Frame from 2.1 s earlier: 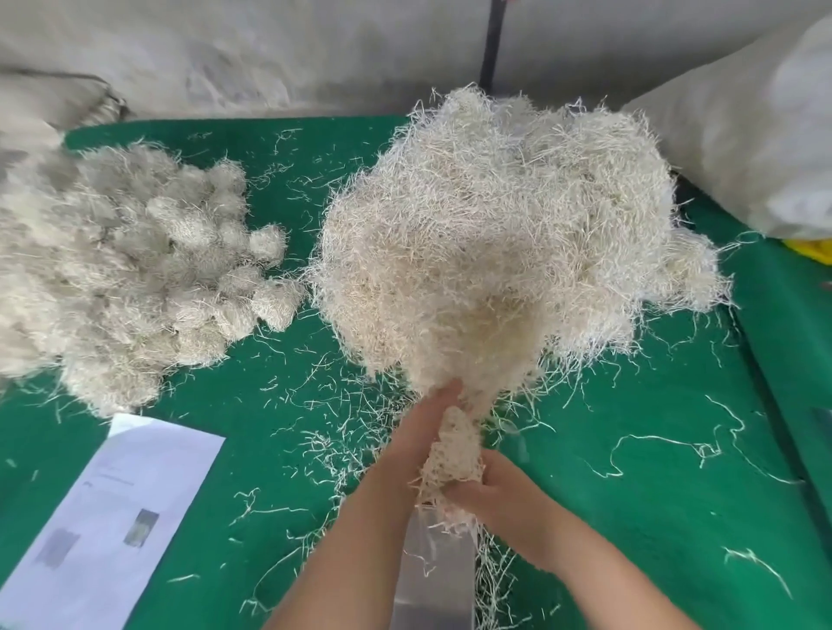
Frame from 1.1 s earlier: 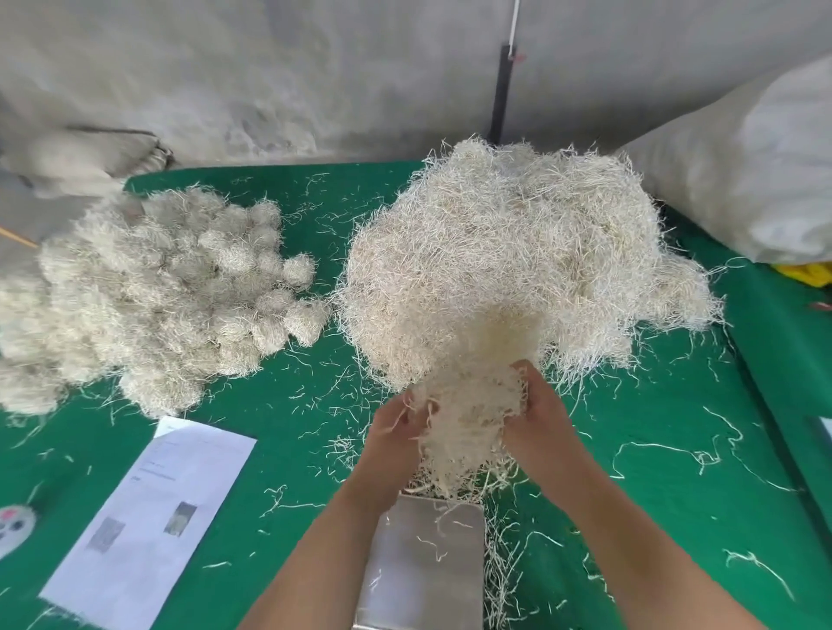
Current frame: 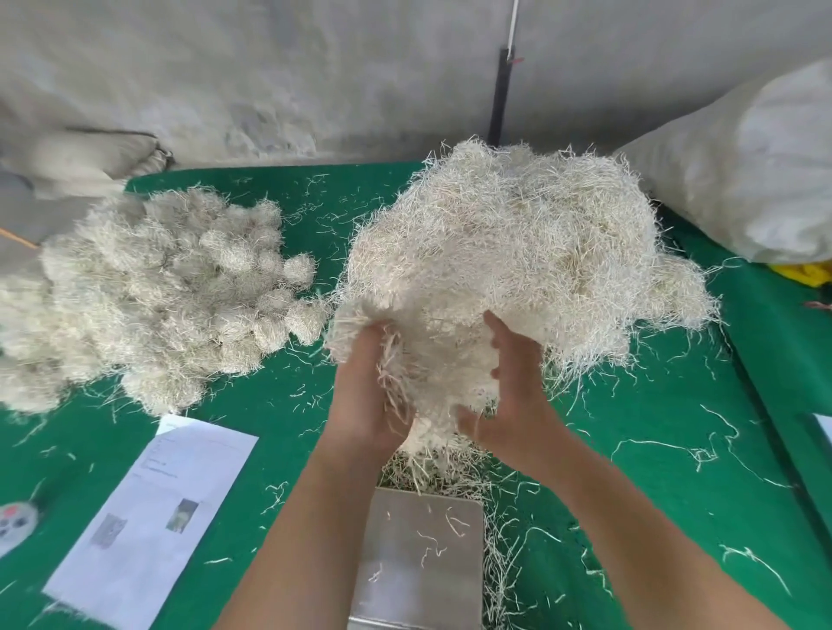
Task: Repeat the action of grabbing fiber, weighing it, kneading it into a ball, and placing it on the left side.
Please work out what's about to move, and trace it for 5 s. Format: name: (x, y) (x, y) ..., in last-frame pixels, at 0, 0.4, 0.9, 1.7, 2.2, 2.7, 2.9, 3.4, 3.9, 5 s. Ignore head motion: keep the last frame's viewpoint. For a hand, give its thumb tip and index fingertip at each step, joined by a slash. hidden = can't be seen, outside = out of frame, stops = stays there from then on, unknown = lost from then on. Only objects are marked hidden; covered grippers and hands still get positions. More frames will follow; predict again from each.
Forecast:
clump of pale fiber: (403, 364) (395, 378) (308, 386) (440, 490) (408, 559) (393, 583) (392, 589) (414, 572) stops
left hand: (404, 320)/(435, 330) (387, 362)/(407, 338) (308, 367)/(288, 367) (431, 449)/(437, 453) (400, 520)/(393, 514) (328, 555)/(318, 490) (356, 629)/(347, 529) (353, 565)/(338, 481) (384, 589)/(382, 510) (434, 469)/(437, 437)
right hand: (454, 403)/(471, 321) (451, 355)/(444, 358) (549, 373)/(552, 354) (442, 456)/(444, 425) (415, 536)/(427, 505) (427, 574)/(440, 490) (419, 607)/(421, 505) (418, 599)/(421, 509) (412, 602)/(411, 513) (492, 444)/(479, 419)

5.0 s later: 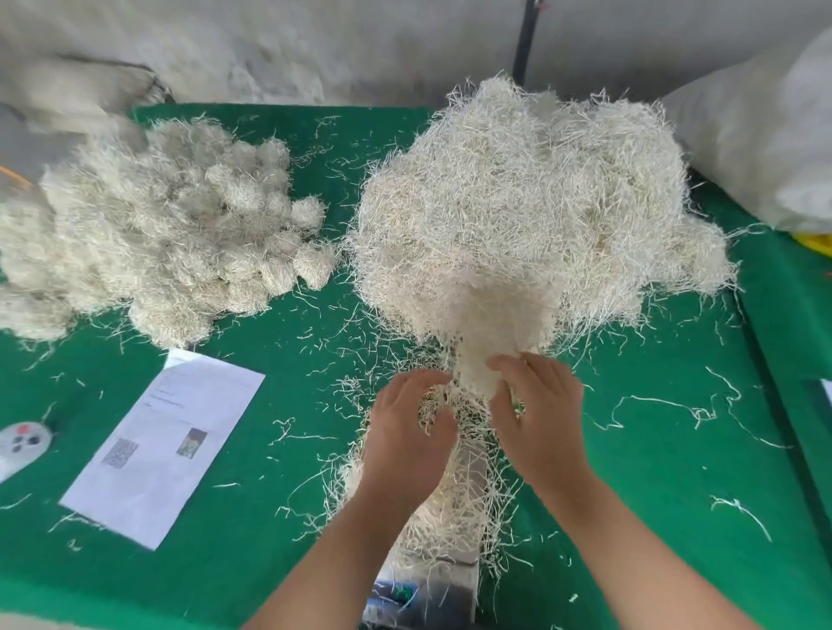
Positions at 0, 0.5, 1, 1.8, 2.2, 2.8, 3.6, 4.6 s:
small tuft of pale fiber: (478, 364) (463, 354) (409, 339) (368, 341) (437, 383) (424, 444) hidden (411, 430)
left hand: (446, 402)/(450, 372) (469, 357)/(474, 350) (370, 298)/(377, 298) (337, 300)/(360, 304) (406, 361)/(402, 367) (359, 432)/(343, 397) (408, 477)/(409, 421) (390, 448)/(365, 398)
right hand: (504, 383)/(492, 359) (460, 420)/(493, 321) (457, 359)/(474, 346) (517, 389)/(517, 321) (459, 387)/(459, 381) (477, 437)/(490, 387) (431, 498)/(435, 428) (436, 431)/(438, 428)

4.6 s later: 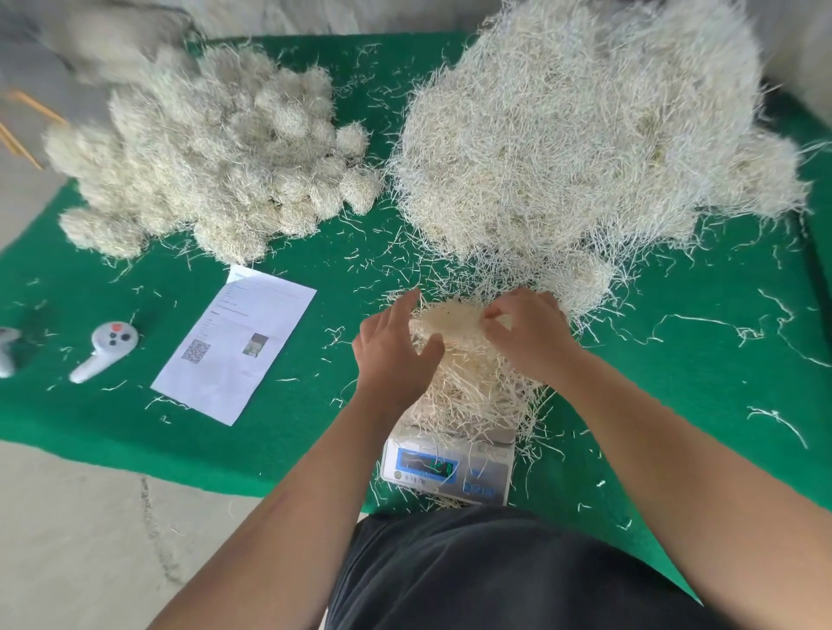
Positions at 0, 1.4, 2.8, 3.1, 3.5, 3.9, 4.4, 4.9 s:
small tuft of pale fiber: (458, 322) (402, 312) (397, 302) (424, 298) (462, 291) (468, 321) (466, 349) hidden
left hand: (439, 333)/(416, 290) (313, 256)/(324, 294) (411, 289)/(401, 324) (438, 290)/(430, 273) (476, 288)/(458, 245) (460, 312)/(451, 283) (409, 332)/(397, 299) (462, 330)/(466, 299)
right hand: (481, 321)/(483, 321) (608, 272)/(610, 274) (618, 244)/(618, 233) (561, 284)/(568, 242) (554, 277)/(540, 225) (487, 319)/(490, 321) (509, 348)/(499, 312) (475, 335)/(480, 280)

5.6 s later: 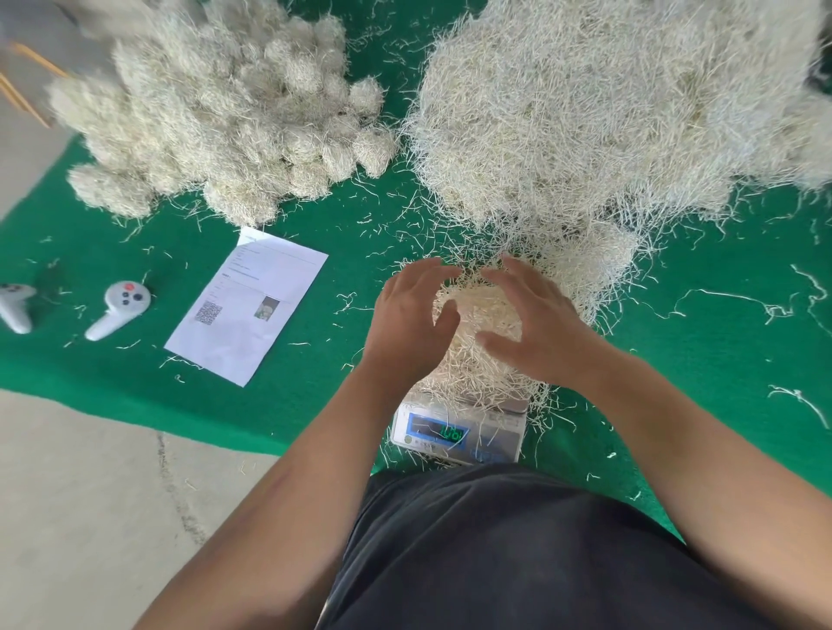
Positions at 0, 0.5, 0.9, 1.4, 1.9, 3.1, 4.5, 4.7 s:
clump of pale fiber: (478, 344) (480, 269) (494, 127) (595, 44) outside outside (437, 147) (320, 39)
left hand: (450, 303)/(452, 269) (484, 251)/(492, 262) (458, 126)/(460, 110) (583, 6)/(564, 37) outside/(627, 26) outside/(651, 0) (455, 167)/(433, 151) (349, 68)/(279, 4)
right hand: (476, 337)/(485, 262) (460, 287)/(452, 263) (489, 78)/(454, 108) (595, 47)/(574, 33) (588, 22)/outside outside (509, 121)/(512, 95) (493, 175)/(496, 151)

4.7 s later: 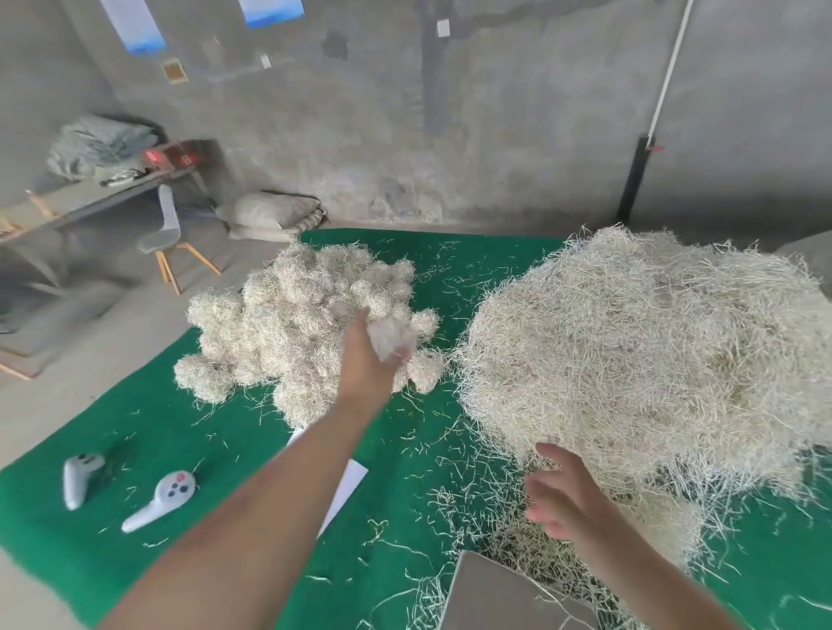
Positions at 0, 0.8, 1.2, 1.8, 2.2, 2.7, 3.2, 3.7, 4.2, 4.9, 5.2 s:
clump of pale fiber: hidden (605, 550) (621, 554) (596, 613) (521, 523) (590, 480) (574, 480) (526, 445) (495, 414) (539, 429) (501, 410)
left hand: (410, 348)/(366, 304) (588, 574)/(592, 532) (629, 493)/(606, 499) (631, 564)/(583, 524) (511, 474)/(513, 475) (599, 477)/(583, 445) (567, 407)/(525, 409) (495, 385)/(473, 401) (482, 367)/(470, 385) (528, 378)/(521, 386) (470, 371)/(467, 384)
right hand: (529, 486)/(533, 442) (603, 595)/(631, 514) (598, 573)/(591, 534) (602, 475)/(608, 449) (687, 471)/(680, 477) (621, 467)/(626, 472) (583, 496)/(584, 449) (654, 466)/(642, 441) (638, 520)/(663, 440) (599, 446)/(602, 428) (636, 454)/(644, 440)

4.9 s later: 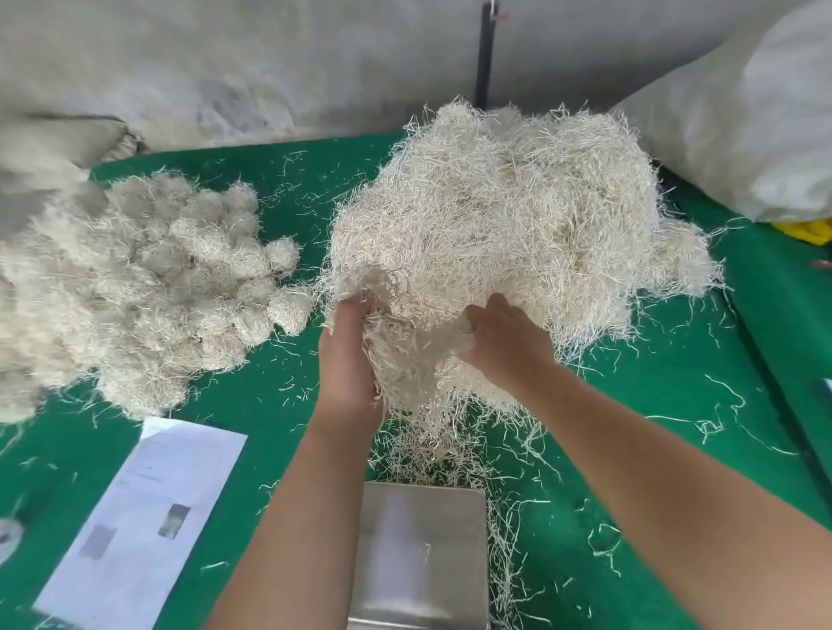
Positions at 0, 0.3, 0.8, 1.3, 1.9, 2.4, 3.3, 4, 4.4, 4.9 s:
clump of pale fiber: (400, 348) (359, 338) (314, 332) (433, 384) (361, 391) (375, 381) (409, 533) (403, 612) (403, 612) (394, 575)
left hand: (367, 299)/(374, 306) (304, 306)/(315, 319) (235, 274)/(264, 298) (400, 260)/(416, 268) (373, 392)/(356, 385) (363, 335)/(360, 335) (398, 518)/(377, 495) (367, 590)/(342, 526) (376, 608)/(374, 552) (384, 572)/(354, 517)
right hand: (466, 345)/(467, 327) (501, 342)/(507, 326) (523, 400)/(547, 370) (492, 397)/(486, 369) (537, 346)/(527, 341) (539, 361)/(529, 308) (410, 523)/(436, 480) outside/(430, 524) outside/(426, 531) (415, 622)/(418, 520)

